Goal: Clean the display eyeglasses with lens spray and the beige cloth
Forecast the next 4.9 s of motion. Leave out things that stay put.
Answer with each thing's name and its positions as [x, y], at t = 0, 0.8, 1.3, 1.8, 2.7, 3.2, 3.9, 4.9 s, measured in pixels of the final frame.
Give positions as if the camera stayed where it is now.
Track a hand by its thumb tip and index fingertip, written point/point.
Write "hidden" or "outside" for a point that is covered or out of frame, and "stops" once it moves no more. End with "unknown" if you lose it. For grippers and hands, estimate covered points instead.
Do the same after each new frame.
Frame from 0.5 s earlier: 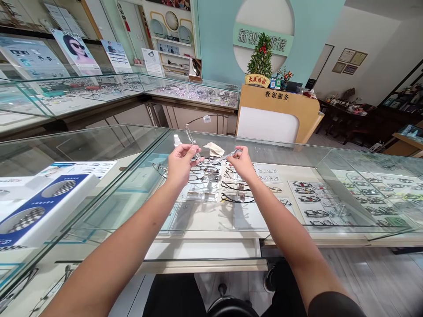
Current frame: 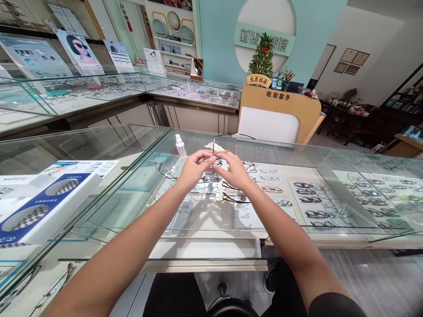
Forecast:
thin metal-framed eyeglasses: [213, 155] [222, 157] [221, 157] [224, 156] [225, 157] [215, 161] [214, 161] [226, 152]
small lens spray bottle: [180, 147] [180, 147] [180, 146] [178, 143] [185, 155] [192, 167] [196, 169] [206, 170]
left hand: [218, 158]/[213, 159] [194, 153]/[185, 145] [197, 157]/[187, 148] [197, 155]/[188, 146] unknown
right hand: [212, 166]/[210, 158] [220, 161]/[216, 156] [219, 160]/[216, 157] [221, 160]/[218, 156] [223, 160]/[219, 157] [213, 168]/[207, 172] [210, 173]/[207, 181] [223, 155]/[217, 157]

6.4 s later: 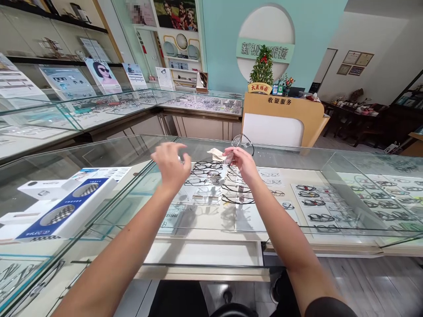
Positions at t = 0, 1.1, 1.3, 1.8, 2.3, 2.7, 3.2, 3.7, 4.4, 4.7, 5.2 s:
thin metal-framed eyeglasses: [235, 150] [244, 143] [244, 142] [227, 155] [217, 162] [214, 164] [214, 164] [216, 162] [212, 164] stops
beige cleaning cloth: [217, 154] [228, 137] [225, 148] [202, 167] [205, 165] [206, 165] [206, 165] [205, 162] [209, 163] [210, 163] [212, 165]
left hand: [186, 154]/[185, 148] [223, 129]/[223, 127] [223, 136]/[223, 135] [194, 162]/[198, 157] [204, 170]/[206, 151] [206, 168]/[205, 159] [205, 160]/[206, 162] [199, 164]/[204, 151] [207, 165]/[212, 163] [209, 167]/[209, 170] [208, 163]/[211, 169]
right hand: [233, 150]/[227, 152] [239, 145]/[232, 146] [239, 145]/[233, 147] [226, 158]/[221, 164] [217, 171]/[213, 179] [215, 174]/[211, 182] [214, 173]/[212, 181] [216, 172]/[212, 180] [212, 176]/[208, 184] [211, 178]/[209, 185] [212, 180]/[209, 189]

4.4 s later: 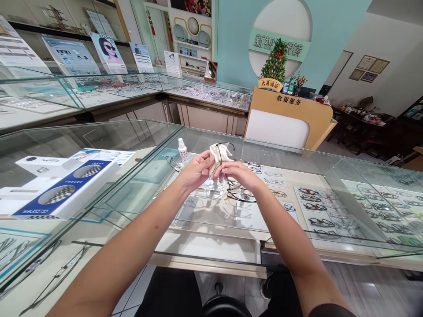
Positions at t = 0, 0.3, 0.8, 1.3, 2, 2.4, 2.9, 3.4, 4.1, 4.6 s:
thin metal-framed eyeglasses: [221, 158] [220, 158] [218, 156] [218, 158] [217, 158] [217, 158] [217, 158] [218, 159] [226, 150] [230, 150]
beige cleaning cloth: [219, 157] [220, 157] [224, 159] [222, 158] [219, 161] [218, 159] [215, 159] [218, 158] [215, 160] [226, 174]
left hand: [217, 159]/[221, 156] [219, 160]/[217, 164] [220, 157]/[220, 163] [215, 150]/[218, 162] [225, 161]/[219, 165] [216, 153]/[219, 160] [225, 161]/[217, 162] [224, 164]/[218, 158] [207, 146]/[214, 155] [223, 160]/[220, 177]
right hand: [221, 171]/[215, 179] [220, 172]/[217, 180] [220, 175]/[216, 183] [222, 172]/[217, 181] [222, 171]/[219, 178] [222, 169]/[218, 178] [221, 170]/[218, 179] [224, 168]/[220, 177] [232, 156]/[226, 165] [232, 153]/[224, 159]

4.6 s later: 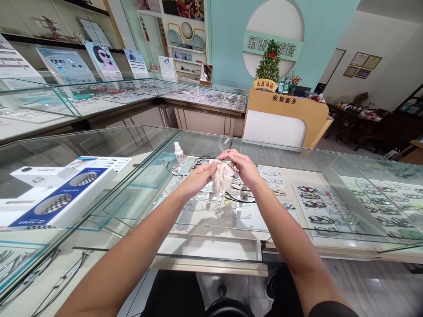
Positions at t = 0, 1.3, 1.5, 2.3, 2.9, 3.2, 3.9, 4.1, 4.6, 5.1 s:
left hand: [219, 161]/[217, 179] [227, 170]/[222, 174] [228, 171]/[222, 172] [222, 162]/[220, 166] [226, 168]/[223, 171] [226, 166]/[223, 164] [221, 161]/[219, 169] [227, 169]/[224, 169] [218, 159]/[221, 166] [227, 168]/[222, 168]
right hand: [227, 155]/[220, 161] [220, 158]/[209, 160] [220, 157]/[211, 159] [221, 156]/[212, 158] [225, 153]/[220, 157] [222, 155]/[223, 161] [223, 155]/[222, 159] [225, 154]/[223, 158] [219, 158]/[222, 165] [222, 157]/[221, 160]

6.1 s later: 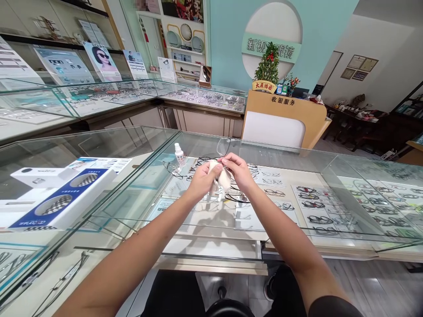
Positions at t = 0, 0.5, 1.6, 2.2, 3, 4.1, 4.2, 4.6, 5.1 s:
thin metal-framed eyeglasses: [223, 153] [224, 155] [232, 168] [215, 139] [223, 146] [209, 128] [209, 130] [206, 128] [207, 123]
beige cleaning cloth: [220, 175] [222, 181] [167, 170] hidden hidden hidden hidden hidden hidden
left hand: [226, 166]/[222, 169] [221, 169]/[220, 178] [157, 161]/[160, 162] [170, 172]/[144, 159] [220, 162]/[216, 96] [160, 145]/[151, 109] [158, 144]/[150, 111] [172, 143]/[142, 95] [177, 139]/[146, 91]
right hand: [221, 159]/[223, 164] [223, 161]/[226, 165] [231, 170]/[233, 174] [214, 135]/[223, 150] [248, 166]/[253, 187] [262, 164]/[281, 95] [258, 160]/[273, 101] [249, 152]/[260, 118] [249, 148]/[256, 110]

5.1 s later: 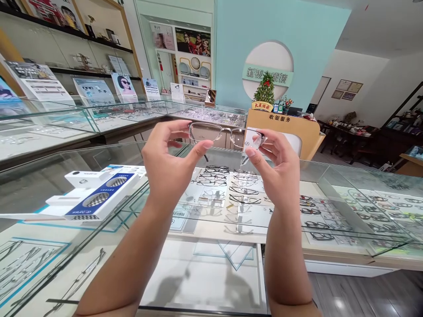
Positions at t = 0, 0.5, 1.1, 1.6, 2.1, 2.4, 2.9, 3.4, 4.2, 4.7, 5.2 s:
left hand: [211, 145]/[194, 120] [210, 144]/[195, 124] [220, 151]/[198, 126] [220, 150]/[197, 131] [220, 150]/[201, 134] [222, 150]/[202, 135] [222, 151]/[198, 133] [222, 149]/[198, 135] [213, 148]/[196, 122] [223, 153]/[198, 128] [214, 151]/[194, 127]
right hand: [248, 150]/[252, 130] [251, 149]/[257, 127] [247, 149]/[251, 131] [247, 150]/[252, 130] [249, 149]/[258, 129] [250, 149]/[259, 128] [251, 147]/[254, 128] [251, 145]/[251, 132] [269, 139]/[262, 121] [266, 137]/[260, 133] [265, 136]/[258, 135]

